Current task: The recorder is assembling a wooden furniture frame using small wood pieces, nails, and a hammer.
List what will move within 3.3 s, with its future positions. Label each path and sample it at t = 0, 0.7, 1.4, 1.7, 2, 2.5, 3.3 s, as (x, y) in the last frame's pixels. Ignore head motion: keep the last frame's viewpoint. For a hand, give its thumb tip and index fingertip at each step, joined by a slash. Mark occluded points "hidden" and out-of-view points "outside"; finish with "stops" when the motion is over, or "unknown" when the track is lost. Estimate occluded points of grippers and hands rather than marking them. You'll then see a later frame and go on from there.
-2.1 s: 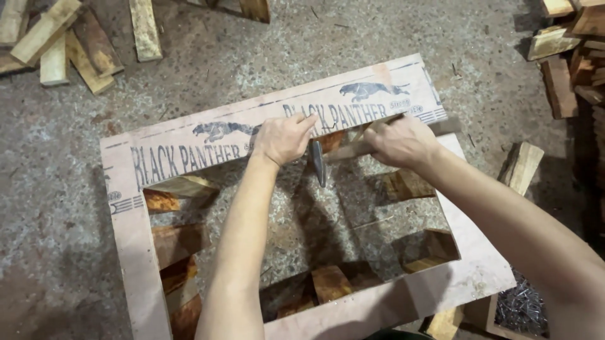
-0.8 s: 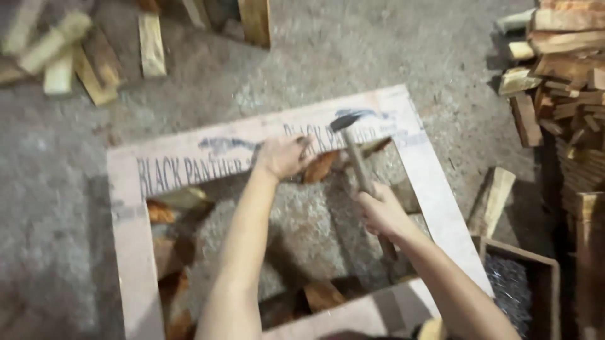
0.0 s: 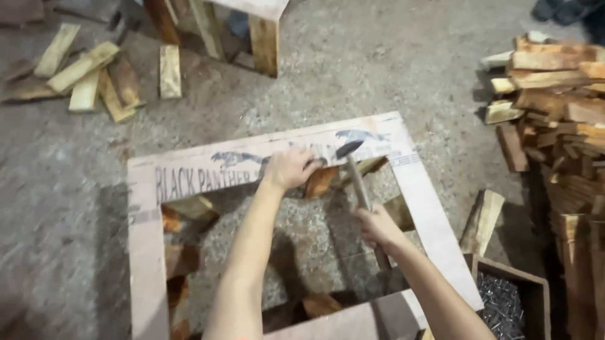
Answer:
hammer with wooden handle: (361, 192) (367, 187) (374, 181) (367, 175) (378, 164) (354, 189) (356, 197)
left hand: (323, 163)/(318, 154) (356, 178)/(357, 183) (328, 153)/(327, 147) (328, 153)/(328, 148) (325, 156)/(325, 151) (304, 134)/(312, 137) (294, 128)/(302, 137)
right hand: (356, 210)/(360, 215) (340, 180)/(339, 179) (364, 200)/(365, 203) (359, 198)/(362, 201) (361, 194)/(366, 203) (359, 200)/(363, 205) (359, 219)/(362, 228)

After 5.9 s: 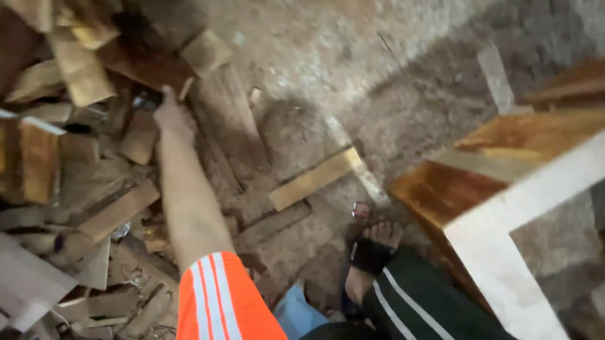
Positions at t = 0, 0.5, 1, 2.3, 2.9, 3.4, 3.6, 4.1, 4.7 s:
reddish-brown wooden slat: (147, 66) (267, 127) (540, 261) outside outside outside outside outside outside
left hand: (170, 88)/(183, 104) (252, 147)/(256, 165) (474, 327)/(477, 318) outside outside outside outside outside outside

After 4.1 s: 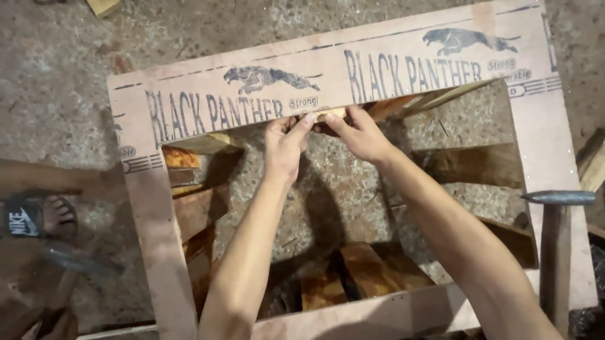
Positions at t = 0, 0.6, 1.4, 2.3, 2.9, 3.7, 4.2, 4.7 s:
hammer with wooden handle: (556, 247) (556, 247) (556, 247) (556, 247) (556, 247) (556, 247) (549, 237) (494, 212)
reddish-brown wooden slat: (326, 121) (325, 122) (322, 125) (318, 127) (313, 125) stops
small bunch of nails: hidden hidden hidden hidden hidden (346, 225) (314, 98) (316, 93)
left hand: (310, 119)/(310, 124) (308, 116)/(310, 113) (302, 114)/(307, 122) (299, 118)/(305, 118) (292, 152)/(299, 153) (360, 221)/(360, 219) (333, 93)/(329, 84) (330, 104)/(327, 95)
right hand: (329, 119)/(324, 111) (333, 116)/(326, 108) (324, 115)/(322, 110) (322, 119)/(321, 112) (321, 159)/(330, 138) (375, 210)/(374, 207) (539, 254)/outside (487, 241)/(472, 237)

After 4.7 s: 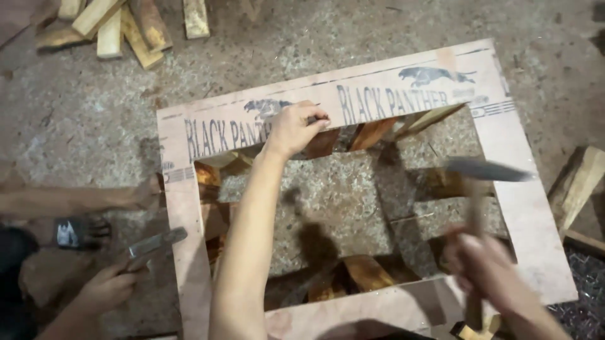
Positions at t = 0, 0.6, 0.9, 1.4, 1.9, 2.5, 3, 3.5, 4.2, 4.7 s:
hammer with wooden handle: (475, 222) (349, 153) (345, 159) (360, 186) (353, 160) (340, 166) (362, 161) (334, 139) (335, 129) (340, 189)
left hand: (325, 127)/(324, 120) (320, 127)/(317, 120) (320, 131)/(317, 123) (303, 143)/(303, 122) (298, 144)/(300, 126) (287, 130)/(297, 117) (299, 140)/(296, 118) (299, 143)/(296, 118) (300, 140)/(296, 115) (301, 137)/(295, 118)
right hand: (466, 241)/(455, 241) (359, 160)/(360, 169) (354, 165)/(351, 169) (379, 182)/(383, 176) (378, 144)/(374, 134) (360, 151)/(361, 145) (363, 169)/(366, 170) (328, 141)/(335, 134) (322, 132)/(326, 137) (350, 174)/(350, 171)

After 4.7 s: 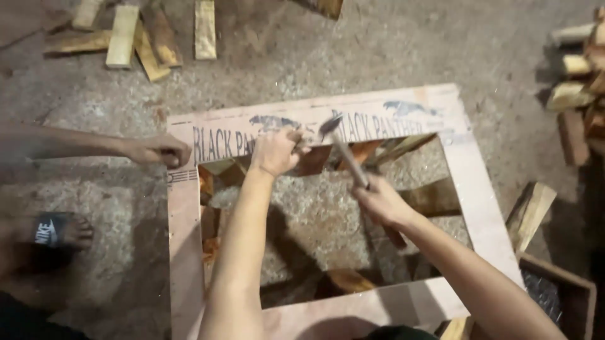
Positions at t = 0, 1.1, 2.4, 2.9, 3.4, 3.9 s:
hammer with wooden handle: (356, 173) (381, 168) (372, 158) (347, 150) (345, 143) (340, 159)
left hand: (307, 146)/(303, 129) (308, 152)/(303, 131) (307, 127)/(308, 120) (305, 132)/(305, 125) (305, 135)/(305, 128) (291, 113)/(293, 116)
right hand: (353, 178)/(352, 176) (357, 193)/(357, 199) (364, 176)/(364, 187) (344, 175)/(348, 182) (340, 175)/(348, 183) (348, 181)/(347, 185)

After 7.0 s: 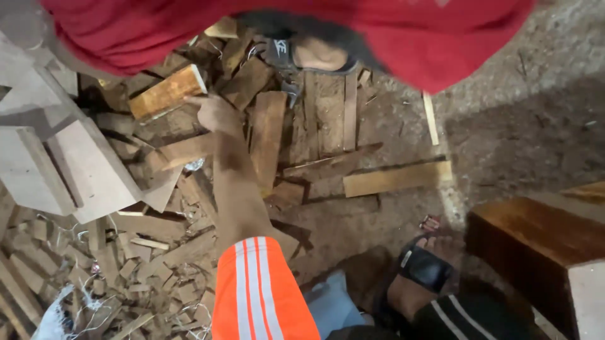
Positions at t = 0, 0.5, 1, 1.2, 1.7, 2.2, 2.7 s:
orange-brown wooden slat with pale end: (167, 93) (214, 117) (544, 314) hidden outside outside outside
left hand: (223, 97)/(194, 90) (225, 130)/(217, 113) (508, 303)/(535, 300) outside outside outside outside

